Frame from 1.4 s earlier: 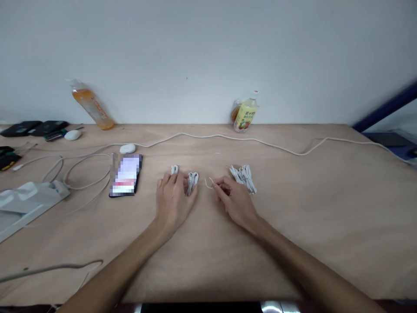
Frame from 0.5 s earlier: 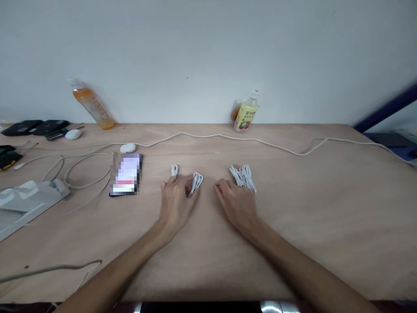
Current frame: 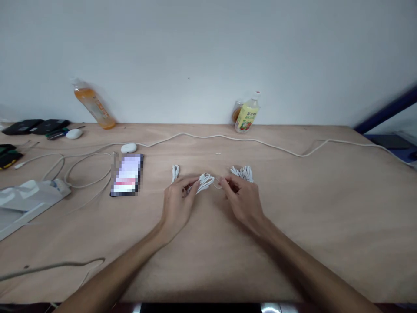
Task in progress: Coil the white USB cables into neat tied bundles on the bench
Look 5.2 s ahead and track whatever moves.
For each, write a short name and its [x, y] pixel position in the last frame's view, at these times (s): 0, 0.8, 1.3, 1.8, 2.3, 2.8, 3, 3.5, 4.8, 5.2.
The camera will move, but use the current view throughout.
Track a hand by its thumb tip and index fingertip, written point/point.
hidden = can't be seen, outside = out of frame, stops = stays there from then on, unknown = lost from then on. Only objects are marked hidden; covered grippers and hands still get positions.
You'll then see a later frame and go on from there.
white USB cable: [204, 183] [217, 186] [210, 199] [212, 191] [212, 188] [213, 191] [212, 191] [209, 185] stops
left hand: [198, 181]/[203, 178] [209, 185]/[211, 183] [217, 191]/[220, 196] [208, 183]/[209, 186] [204, 180]/[201, 184] [212, 187]/[204, 187] [212, 187]/[202, 187] [210, 186]/[199, 187] [200, 174]/[199, 181] [198, 172]/[205, 181]
right hand: [219, 178]/[218, 189] [211, 183]/[211, 187] [209, 194]/[205, 178] [210, 187]/[208, 181] [215, 182]/[216, 175] [214, 180]/[213, 176] [215, 180]/[219, 174] [210, 185]/[210, 187] [216, 176]/[214, 182] [216, 180]/[215, 183]

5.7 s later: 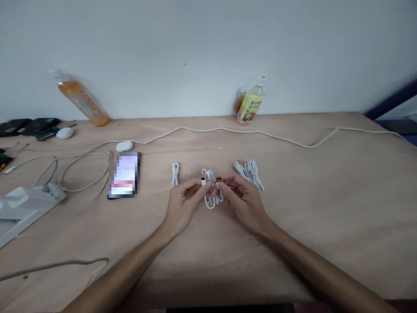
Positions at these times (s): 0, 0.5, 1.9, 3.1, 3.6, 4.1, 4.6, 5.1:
left hand: [216, 183]/[214, 193] [211, 179]/[215, 181] [213, 186]/[211, 185] [212, 184]/[213, 188] [214, 186]/[211, 187] stops

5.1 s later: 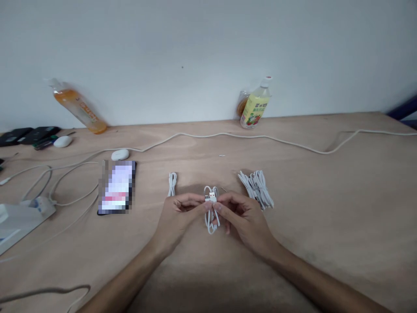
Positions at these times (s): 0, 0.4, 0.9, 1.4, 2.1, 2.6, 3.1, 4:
left hand: [214, 205]/[209, 202] [214, 205]/[210, 202] [215, 207]/[209, 203] [210, 199]/[212, 195] [210, 199]/[215, 196] [214, 204]/[216, 206] [215, 203]/[211, 202] [214, 204]/[210, 202]
right hand: [212, 205]/[211, 210] [211, 205]/[211, 212] [211, 206]/[209, 211] [215, 205]/[211, 206] [215, 209]/[228, 211] [213, 205]/[217, 209] [213, 205]/[215, 206] [211, 204]/[218, 210]

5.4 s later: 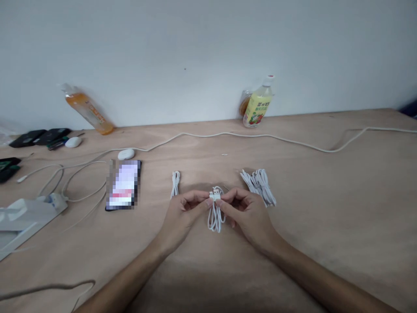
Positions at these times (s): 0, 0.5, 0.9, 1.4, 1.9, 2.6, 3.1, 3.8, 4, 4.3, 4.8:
left hand: [217, 200]/[216, 199] [216, 200]/[215, 199] [216, 200]/[217, 200] [216, 200]/[217, 200] [216, 200]/[217, 200] [217, 200]/[218, 201] [217, 201]/[218, 201] [216, 200]/[217, 199] [216, 200]/[218, 199] [215, 198]/[217, 198] [217, 203]/[208, 203]

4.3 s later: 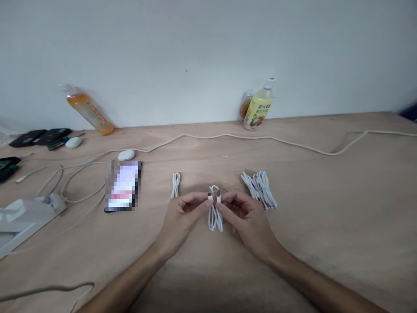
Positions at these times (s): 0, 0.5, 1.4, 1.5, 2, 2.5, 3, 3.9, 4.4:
left hand: [216, 201]/[217, 200] [218, 206]/[208, 205] [219, 204]/[206, 206] [220, 205]/[206, 206] [218, 204]/[207, 206] [212, 197]/[208, 197] [195, 183]/[195, 191] [208, 196]/[208, 193] [207, 193]/[224, 190]
right hand: [213, 203]/[217, 207] [215, 202]/[213, 211] [213, 205]/[211, 207] [213, 205]/[211, 207] [213, 206]/[212, 208] [220, 200]/[218, 201] [229, 191]/[227, 195] [210, 205]/[211, 203] [214, 205]/[220, 205]

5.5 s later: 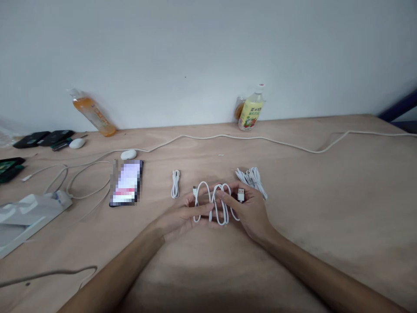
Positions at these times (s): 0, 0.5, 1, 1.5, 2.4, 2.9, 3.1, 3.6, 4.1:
white USB cable: [216, 203] [211, 195] [210, 194] [210, 191] [210, 192] [211, 194] [210, 196] [211, 196] [209, 202]
left hand: [218, 206]/[224, 191] [211, 194]/[214, 177] [211, 192]/[212, 183] [207, 189]/[200, 186] [198, 179]/[210, 180] [200, 190]/[215, 178] [198, 188]/[217, 181] [200, 180]/[213, 175] [202, 190]/[222, 185]
right hand: [216, 190]/[220, 194] [215, 195]/[217, 178] [216, 191]/[217, 205] [226, 182]/[229, 198] [236, 177]/[234, 187] [230, 179]/[219, 187] [228, 180]/[221, 193] [220, 187]/[217, 195] [214, 194]/[211, 192]

